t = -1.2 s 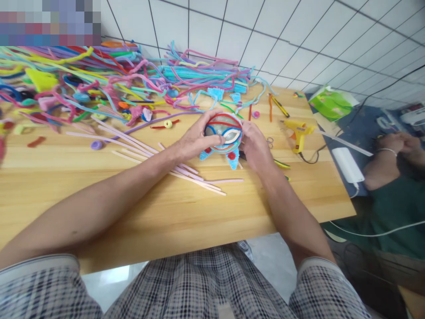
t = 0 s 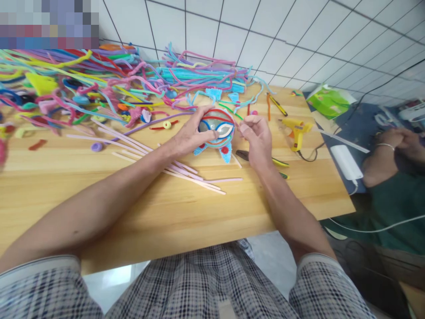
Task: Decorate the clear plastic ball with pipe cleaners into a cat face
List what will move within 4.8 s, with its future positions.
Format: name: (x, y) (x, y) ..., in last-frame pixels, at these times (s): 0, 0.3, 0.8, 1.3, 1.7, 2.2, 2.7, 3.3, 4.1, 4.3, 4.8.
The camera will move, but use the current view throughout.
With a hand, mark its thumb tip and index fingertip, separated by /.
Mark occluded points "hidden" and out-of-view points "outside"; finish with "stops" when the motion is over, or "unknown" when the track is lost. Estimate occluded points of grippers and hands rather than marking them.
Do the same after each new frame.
left hand: (218, 137)/(217, 109) (217, 135)/(215, 107) (215, 134)/(215, 108) (215, 133)/(215, 109) (214, 131)/(212, 107) (212, 131)/(210, 109) (211, 129)/(209, 109) (212, 132)/(209, 111) (213, 133)/(206, 111) stops
right hand: (240, 122)/(243, 122) (231, 133)/(232, 125) (227, 137)/(225, 128) (227, 135)/(223, 129) (228, 135)/(222, 127) (226, 137)/(218, 124) (223, 139)/(218, 123) (227, 139)/(220, 126) stops

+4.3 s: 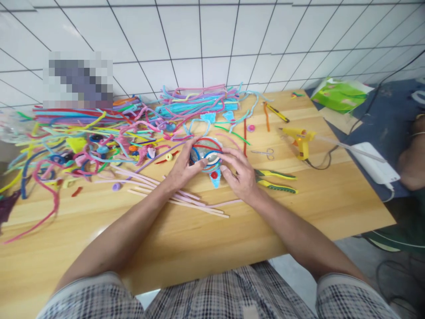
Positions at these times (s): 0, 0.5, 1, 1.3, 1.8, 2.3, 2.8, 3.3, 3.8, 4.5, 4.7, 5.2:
left hand: (209, 161)/(202, 138) (209, 160)/(201, 138) (208, 159)/(203, 139) (208, 160)/(203, 138) (208, 158)/(201, 137) (208, 157)/(201, 135) (209, 157)/(203, 136) (207, 155)/(207, 136) (211, 158)/(210, 139) (217, 168)/(208, 138) (218, 168)/(211, 139) (221, 166)/(214, 137)
right hand: (222, 166)/(213, 155) (222, 165)/(213, 154) (221, 165)/(212, 155) (221, 165)/(213, 154) (220, 165)/(214, 151) (221, 165)/(217, 149) (222, 164)/(218, 149) (230, 157)/(223, 145) (234, 153)/(229, 150) (228, 157)/(223, 153) (230, 151)/(227, 148) (267, 110)/(268, 107)

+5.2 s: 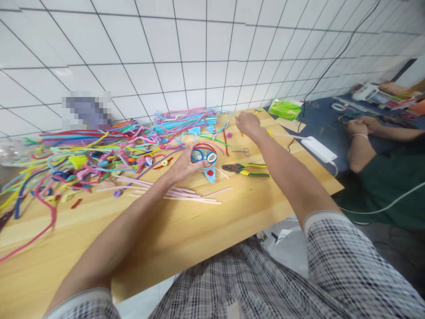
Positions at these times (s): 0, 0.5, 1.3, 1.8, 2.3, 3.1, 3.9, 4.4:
orange pipe cleaner: (241, 131) (242, 129) (229, 136) (231, 135) (239, 146) (229, 171) (225, 176) (232, 160)
left hand: (209, 162)/(201, 143) (206, 164)/(199, 145) (205, 164)/(197, 144) (206, 167)/(196, 145) (203, 164)/(192, 148) stops
right hand: (238, 121)/(239, 120) (234, 126)/(234, 127) (217, 152)/(218, 147) (218, 146)/(227, 146) (216, 150)/(217, 150) (210, 164)/(205, 165) (209, 168)/(204, 170) (211, 159)/(210, 160)

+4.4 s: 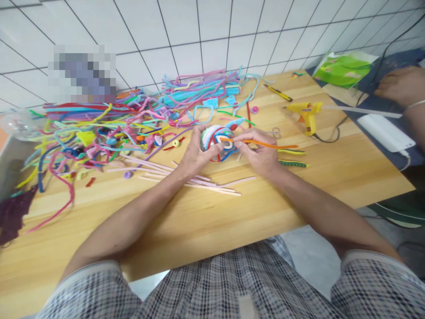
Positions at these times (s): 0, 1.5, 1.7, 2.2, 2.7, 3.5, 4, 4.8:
orange pipe cleaner: (260, 144) (251, 154) (250, 154) (247, 155) (248, 154) (258, 131) stops
yellow hot glue gun: (306, 112) (306, 112) (306, 112) (306, 112) (306, 112) (306, 112) (306, 113) (224, 137)
left hand: (224, 145)/(211, 128) (216, 139)/(205, 129) (216, 139)/(205, 131) (217, 140)/(209, 128) (217, 141)/(210, 129) (216, 138)/(208, 127) (228, 150)/(209, 126) (229, 151)/(210, 125)
right hand: (233, 142)/(231, 142) (230, 148)/(226, 146) (230, 147)/(225, 146) (230, 148)/(224, 149) (232, 146)/(225, 147) (282, 126)/(290, 134) (300, 125)/(307, 121) (256, 149)/(253, 146)

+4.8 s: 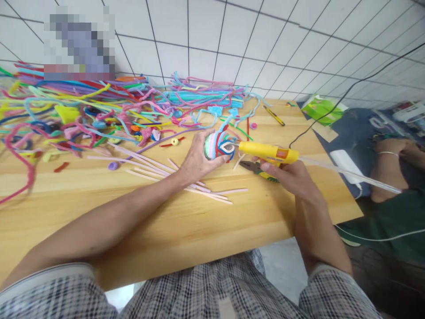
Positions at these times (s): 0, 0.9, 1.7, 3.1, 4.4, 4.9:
yellow hot glue gun: (270, 154) (261, 155) (263, 153) (267, 153) (262, 154) (313, 126)
right hand: (256, 163)/(252, 160) (251, 165)/(247, 160) (252, 163)/(249, 156) (257, 161)/(257, 162) (252, 164)/(249, 156) (294, 135)/(290, 138)

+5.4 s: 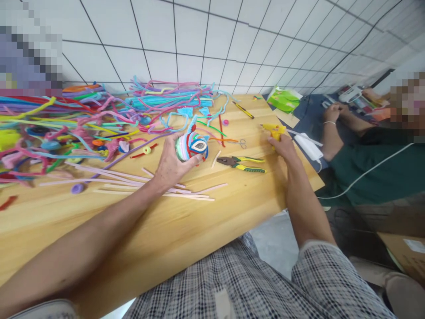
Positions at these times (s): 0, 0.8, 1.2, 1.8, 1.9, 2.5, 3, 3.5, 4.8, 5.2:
orange pipe cleaner: (224, 140) (220, 140) (218, 135) (211, 137) (207, 141) (206, 144) stops

